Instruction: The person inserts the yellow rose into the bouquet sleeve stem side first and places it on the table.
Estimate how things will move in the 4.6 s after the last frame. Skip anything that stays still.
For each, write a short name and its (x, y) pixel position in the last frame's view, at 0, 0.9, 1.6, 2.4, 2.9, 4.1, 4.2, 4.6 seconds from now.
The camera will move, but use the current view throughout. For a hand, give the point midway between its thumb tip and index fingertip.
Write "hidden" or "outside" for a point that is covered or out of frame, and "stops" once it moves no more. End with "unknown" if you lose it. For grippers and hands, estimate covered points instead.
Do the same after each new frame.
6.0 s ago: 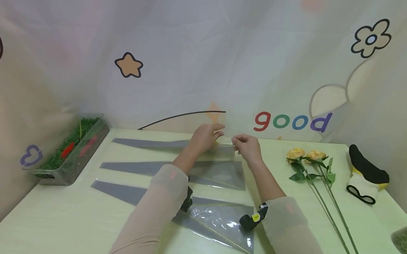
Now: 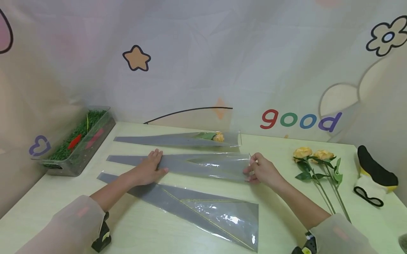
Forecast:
grey and clear bouquet sleeve: (188, 165) (180, 165) (186, 166) stops
left hand: (169, 157) (216, 147) (242, 157) stops

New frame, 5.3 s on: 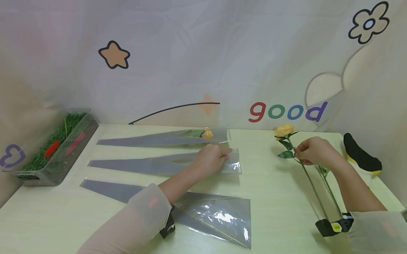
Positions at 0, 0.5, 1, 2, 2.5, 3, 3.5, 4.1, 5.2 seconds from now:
yellow rose: (295, 154) (299, 139) (310, 133) (314, 123) (313, 126) (312, 128) (303, 134) (292, 137) (266, 139)
left hand: (232, 152) (233, 152) (234, 153) (232, 151) (231, 149) (231, 148) (231, 147) (230, 144) (231, 143)
right hand: (292, 155) (292, 139) (305, 129) (310, 121) (306, 124) (306, 127) (298, 132) (290, 134) (267, 136)

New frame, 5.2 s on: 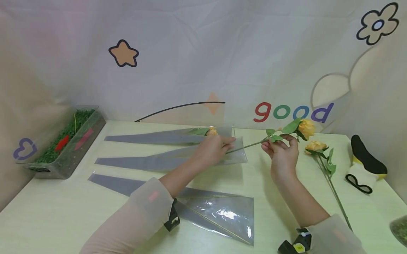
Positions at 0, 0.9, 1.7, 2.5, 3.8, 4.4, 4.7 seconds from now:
yellow rose: (271, 139) (257, 139) (250, 140) (247, 140) (248, 140) (246, 140) (245, 141)
right hand: (272, 135) (259, 136) (251, 139) (251, 137) (255, 137) (251, 137) (249, 139)

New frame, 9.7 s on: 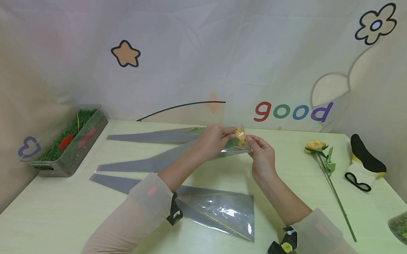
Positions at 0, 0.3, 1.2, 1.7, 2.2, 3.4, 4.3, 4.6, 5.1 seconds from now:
yellow rose: (235, 140) (235, 140) (228, 145) (225, 148) (223, 148) (209, 152) (207, 158) stops
left hand: (238, 133) (238, 132) (237, 133) (235, 133) (235, 134) (183, 151) (179, 159) (181, 157) (183, 153)
right hand: (246, 135) (246, 135) (239, 135) (235, 135) (240, 135) (240, 141) (239, 149) (238, 149) (241, 154)

